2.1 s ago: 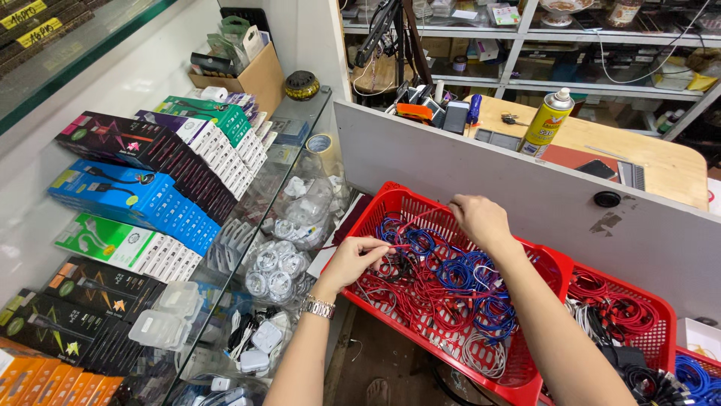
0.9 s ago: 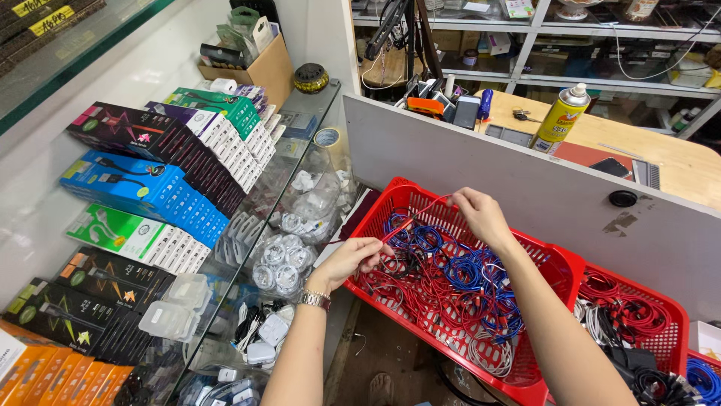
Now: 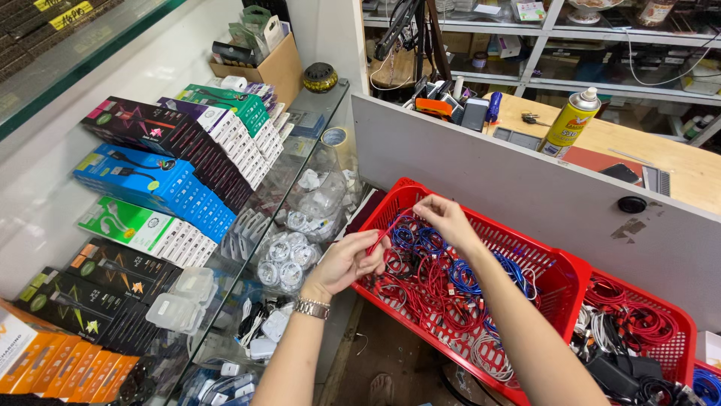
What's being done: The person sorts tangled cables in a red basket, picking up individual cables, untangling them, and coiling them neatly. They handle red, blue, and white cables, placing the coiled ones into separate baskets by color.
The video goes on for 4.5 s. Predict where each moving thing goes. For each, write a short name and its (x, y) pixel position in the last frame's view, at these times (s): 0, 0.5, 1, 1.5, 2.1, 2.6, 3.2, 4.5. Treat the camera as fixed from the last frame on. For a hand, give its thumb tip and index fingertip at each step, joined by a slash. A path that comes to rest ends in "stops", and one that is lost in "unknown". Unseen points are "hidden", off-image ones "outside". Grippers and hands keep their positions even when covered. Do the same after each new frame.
red charging cable: (383, 235) (379, 238) (350, 188) (356, 221) (355, 231) (343, 227) (358, 234) (332, 252)
left hand: (373, 233)/(384, 248) (369, 233)/(369, 243) (348, 175)/(356, 176) (371, 233)/(362, 228) (377, 234)/(367, 235) (359, 230)/(351, 229) (372, 255)/(366, 252) (334, 253)/(333, 260)
right hand: (415, 209)/(412, 211) (403, 231)/(400, 241) (403, 253)/(404, 266) (432, 240)/(422, 258) (387, 235)/(390, 223) (380, 251)/(378, 243) (377, 228)/(381, 228) (430, 201)/(433, 197)

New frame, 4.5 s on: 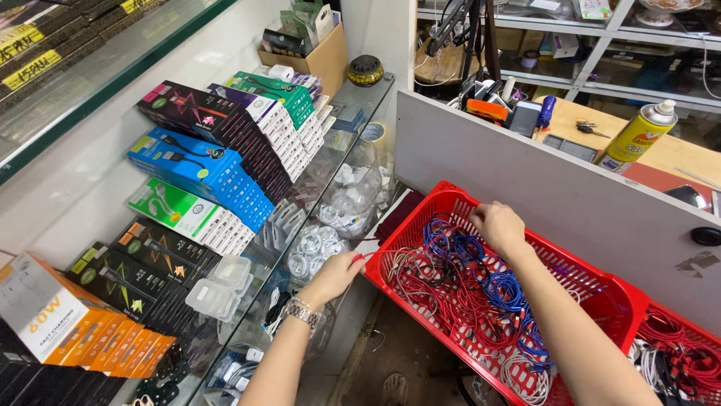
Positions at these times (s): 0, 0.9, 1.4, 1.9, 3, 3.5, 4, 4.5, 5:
red charging cable: (363, 257) (342, 221) (355, 285) (337, 216) (357, 229) (370, 247) (376, 248) (463, 267) (680, 349)
left hand: (366, 259)/(363, 266) (359, 229)/(353, 227) (360, 263)/(357, 278) (355, 216)/(348, 219) (367, 226)/(369, 228) (361, 236)/(368, 242) (379, 251)/(377, 241) (465, 260)/(459, 247) (652, 352)/(661, 331)
right hand: (469, 215)/(472, 211) (389, 266)/(377, 264) (430, 212)/(426, 207) (369, 269)/(368, 277) (372, 257)/(373, 250) (366, 244)/(362, 234) (384, 248)/(385, 242) (473, 274)/(470, 259) (693, 358)/(695, 344)

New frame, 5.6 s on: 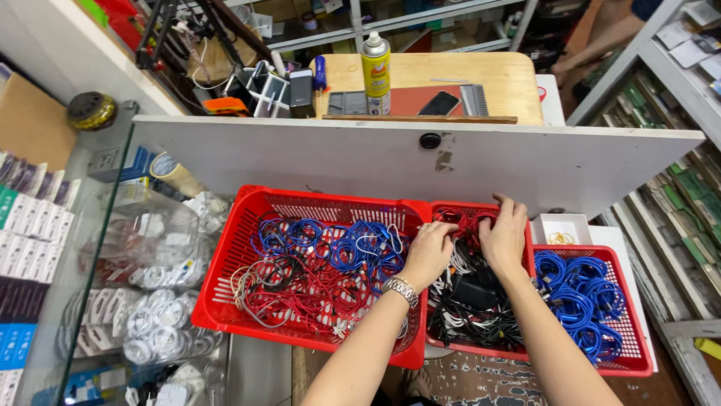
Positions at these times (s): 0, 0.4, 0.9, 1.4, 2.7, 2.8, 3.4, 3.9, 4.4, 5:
red multi-head charging cable: hidden hidden hidden (276, 237) (278, 235) (277, 238) (244, 249) (230, 271) (253, 263) (269, 273)
left hand: (448, 238)/(454, 228) (327, 261)/(327, 257) (283, 270)/(284, 265) (272, 253)/(277, 256) (276, 234)/(280, 234) (276, 240)/(283, 243) (231, 261)/(236, 254) (255, 288)/(257, 283) (264, 271)/(250, 265) (280, 279)/(284, 277)
right hand: (486, 218)/(497, 194) (346, 239)/(345, 223) (318, 289)/(319, 283) (281, 216)/(278, 216) (282, 245)/(273, 229) (277, 233)/(277, 229) (260, 254)/(255, 235) (205, 223)/(208, 232) (242, 232)/(242, 244) (256, 240)/(261, 244)

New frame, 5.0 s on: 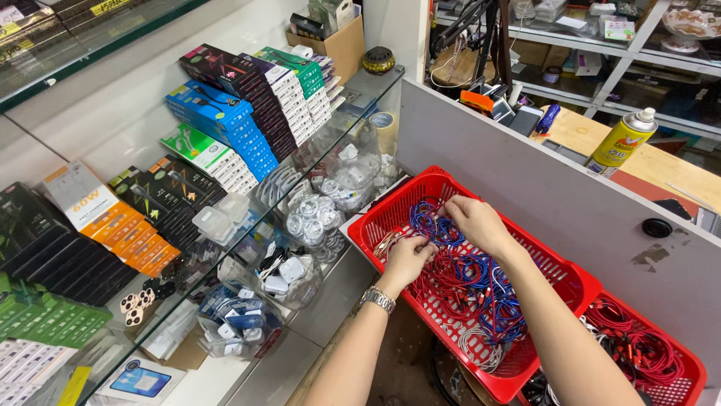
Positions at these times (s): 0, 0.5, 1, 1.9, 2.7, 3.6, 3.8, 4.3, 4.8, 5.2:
red multi-head charging cable: (431, 235) (414, 248) (489, 221) (473, 225) (486, 225) (465, 233) (472, 227) (418, 221) (422, 210) (385, 202)
left hand: (433, 246)/(433, 247) (385, 234)/(398, 237) (470, 250)/(462, 246) (432, 215)/(434, 229) (474, 233)/(474, 254) (451, 237)/(452, 258) (466, 218)/(482, 227) (432, 225)/(423, 225) (402, 193)/(412, 195) (395, 199)/(392, 197)
right hand: (450, 204)/(445, 211) (478, 249)/(478, 259) (531, 206)/(517, 211) (527, 228)/(519, 243) (527, 201)/(519, 205) (495, 219)/(488, 221) (488, 218)/(479, 216) (471, 236)/(462, 238) (454, 262)/(448, 267) (449, 264)/(437, 265)

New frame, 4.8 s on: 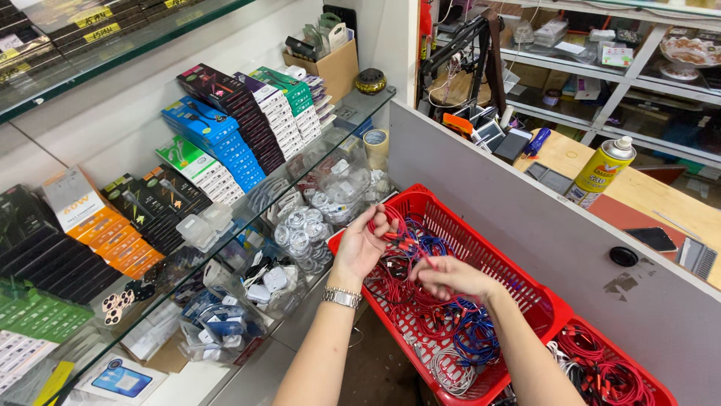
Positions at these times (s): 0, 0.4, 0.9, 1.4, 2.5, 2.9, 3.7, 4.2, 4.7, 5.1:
red multi-head charging cable: (390, 223) (356, 214) (357, 243) (374, 265) (388, 266) (388, 252) (393, 236) (424, 285) (408, 241) (417, 268)
left hand: (370, 206)/(379, 208) (365, 212)/(363, 209) (361, 254)/(362, 247) (379, 273)/(362, 288) (380, 244)/(389, 262) (380, 235)/(390, 237) (398, 231)/(405, 234) (425, 274)/(419, 290) (420, 244)/(413, 249) (419, 250)/(421, 272)
right hand: (420, 275)/(414, 281) (415, 278)/(405, 278) (420, 260)/(408, 265) (427, 228)/(433, 241) (401, 253)/(393, 245) (394, 278)/(386, 287) (410, 281)/(397, 290) (445, 256)/(440, 262) (416, 279)/(411, 276) (423, 269)/(427, 245)

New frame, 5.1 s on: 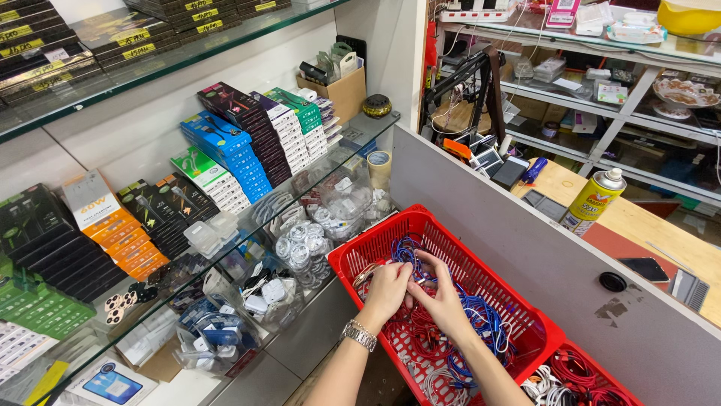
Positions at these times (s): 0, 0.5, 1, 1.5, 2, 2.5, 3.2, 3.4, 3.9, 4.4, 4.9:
red multi-head charging cable: (406, 282) (418, 275) (413, 288) (405, 279) (426, 280) (462, 280) (467, 302) (467, 286) (458, 286) (485, 266) (449, 295)
left hand: (408, 265)/(410, 286) (413, 281)/(417, 271) (410, 290)/(417, 285) (407, 272)/(403, 269) (424, 281)/(409, 256) (416, 321)/(423, 307) (437, 292)/(435, 291) (450, 307)/(446, 303) (416, 237)/(427, 243) (415, 260)/(411, 279) (445, 291)/(447, 290)
right hand: (411, 283)/(417, 260) (419, 276)/(417, 274) (415, 288)/(410, 287) (416, 278)/(414, 269) (438, 262)/(425, 262) (472, 262)/(460, 264) (470, 280)/(456, 284) (467, 265)/(452, 266) (452, 276)/(440, 278) (476, 254)/(467, 259) (457, 281)/(453, 273)

